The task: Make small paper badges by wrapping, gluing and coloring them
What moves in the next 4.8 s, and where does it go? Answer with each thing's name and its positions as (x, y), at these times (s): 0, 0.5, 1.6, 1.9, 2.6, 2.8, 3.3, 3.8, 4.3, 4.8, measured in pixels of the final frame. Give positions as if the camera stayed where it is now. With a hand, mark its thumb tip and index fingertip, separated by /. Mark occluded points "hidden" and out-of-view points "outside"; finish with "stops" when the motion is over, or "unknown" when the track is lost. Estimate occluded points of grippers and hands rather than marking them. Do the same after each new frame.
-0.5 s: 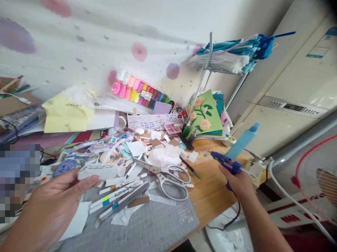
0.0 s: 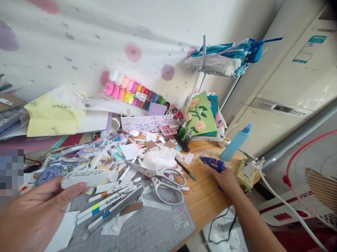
blue hot glue gun: (214, 165) (188, 178) stops
white bag-shaped paper badge: hidden (91, 186) (79, 194) (80, 195) (84, 180) (79, 178) (92, 183) (91, 188) (89, 188) (87, 185)
narrow white paper strip: hidden hidden (87, 217) (84, 221) (84, 205) (80, 201) (100, 173) (100, 170) (99, 168) (93, 163)

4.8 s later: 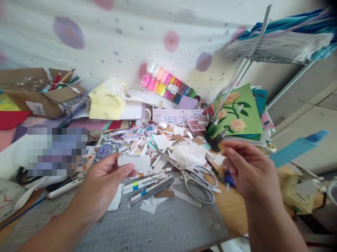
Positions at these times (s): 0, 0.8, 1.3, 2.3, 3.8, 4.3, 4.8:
white bag-shaped paper badge: (134, 164) (125, 154) (127, 158) (149, 187) (83, 187) (84, 177) (102, 171)
narrow white paper strip: (138, 146) (129, 137) (133, 143) (157, 171) (89, 148) (84, 146) (102, 142)
left hand: (133, 164)/(130, 163) (126, 156)/(122, 155) (131, 161)/(126, 158) (151, 192)/(148, 184) (79, 199)/(79, 183) (79, 186)/(81, 176) (100, 174)/(102, 167)
right hand: (226, 150)/(224, 147) (207, 189)/(201, 189) (221, 163)/(219, 167) (196, 138)/(192, 137) unknown

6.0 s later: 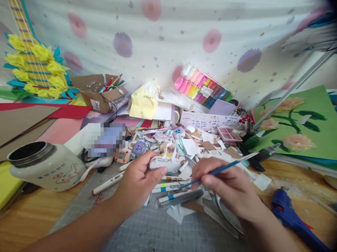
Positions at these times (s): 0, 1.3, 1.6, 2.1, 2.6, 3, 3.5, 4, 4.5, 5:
white bag-shaped paper badge: (165, 165) (173, 176) (175, 180) (181, 189) (181, 193) (183, 200) (179, 206) (173, 193) (169, 171) (169, 184)
narrow white paper strip: (170, 147) (184, 166) (190, 181) (195, 192) (195, 194) (195, 191) (193, 194) (180, 171) (170, 152) (169, 166)
thin blue paintbrush: (221, 169) (229, 167) (246, 158) (224, 172) (225, 172) (209, 166) (202, 164) (224, 168) (193, 152) (188, 160)
left hand: (167, 167)/(164, 163) (177, 177)/(175, 177) (176, 180)/(178, 177) (182, 191)/(183, 187) (182, 195)/(181, 195) (181, 191)/(175, 202) (183, 193)/(169, 203) (173, 179)/(163, 193) (167, 165)/(169, 166) (166, 164)/(164, 168)
right hand: (200, 182)/(198, 186) (202, 171)/(203, 171) (231, 160)/(233, 160) (203, 179)/(204, 178) (197, 183)/(200, 182) (195, 175)/(197, 179) (198, 167)/(198, 171) (203, 174)/(203, 173) (186, 164)/(184, 164) (174, 178)/(182, 180)

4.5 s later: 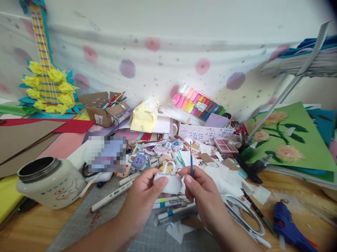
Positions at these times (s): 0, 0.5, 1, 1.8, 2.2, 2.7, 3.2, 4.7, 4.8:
white bag-shaped paper badge: (169, 184) (168, 198) (169, 204) (171, 205) (177, 196) (175, 184) (170, 171) (180, 200) (180, 201)
narrow white paper strip: (170, 165) (168, 179) (168, 183) (169, 185) (173, 174) (173, 165) (166, 154) (181, 180) (181, 181)
thin blue paintbrush: (192, 165) (187, 173) (185, 174) (186, 173) (192, 167) (192, 164) (201, 150) hidden hidden
left hand: (167, 178)/(168, 179) (165, 177)/(164, 181) (169, 180)/(170, 183) (168, 177)/(166, 173) (173, 187)/(167, 172) (172, 179)/(167, 184) (162, 169)/(160, 170) (175, 193)/(172, 193) (175, 193)/(171, 193)
right hand: (185, 176)/(183, 177) (173, 191)/(181, 194) (172, 195)/(180, 197) (175, 196)/(181, 196) (180, 186)/(187, 189) (180, 177)/(186, 184) (200, 161)/(192, 162) (186, 176)/(187, 183) (185, 179)/(189, 187)

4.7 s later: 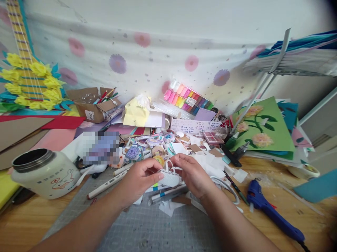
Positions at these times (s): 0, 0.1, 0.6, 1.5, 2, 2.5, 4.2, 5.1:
white bag-shaped paper badge: (168, 179) (168, 179) (168, 175) (155, 158) (158, 156) (161, 158) (154, 154) (152, 151)
narrow white paper strip: (170, 163) (169, 164) (169, 158) (151, 143) (151, 143) (154, 146) hidden hidden
left hand: (165, 175)/(162, 175) (164, 174)/(162, 175) (163, 168)/(160, 171) (157, 159)/(157, 154) (158, 158)/(158, 156) (161, 160)/(163, 158) (152, 160)/(147, 154) (148, 152)/(146, 155)
right hand: (173, 158)/(175, 166) (173, 161)/(176, 168) (179, 153)/(175, 159) (165, 166)/(165, 159) (151, 176)/(154, 182) (154, 171)/(159, 177) (176, 168)/(178, 173) (156, 176)/(158, 173)

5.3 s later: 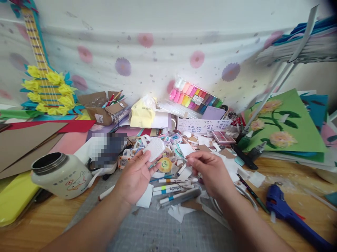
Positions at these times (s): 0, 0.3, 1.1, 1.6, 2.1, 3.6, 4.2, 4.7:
white bag-shaped paper badge: (154, 149) (149, 146) (155, 152) (144, 145) (156, 153) (149, 168) (168, 170) (173, 166)
narrow white paper strip: (144, 139) (140, 136) (147, 140) (138, 136) (151, 141) (144, 147) (167, 152) (170, 150)
left hand: (152, 151)/(148, 152) (148, 148)/(145, 148) (153, 153)/(150, 151) (144, 147)/(142, 146) (153, 154)/(153, 152) (136, 166)/(143, 163) (165, 167)/(165, 168) (168, 177)/(165, 161)
right hand: (187, 159)/(188, 161) (188, 162)/(190, 162) (183, 166)/(184, 167) (234, 146)/(236, 147) (185, 170)/(181, 173) (117, 143)/(116, 143) (171, 170)/(174, 177) (176, 166)/(179, 173)

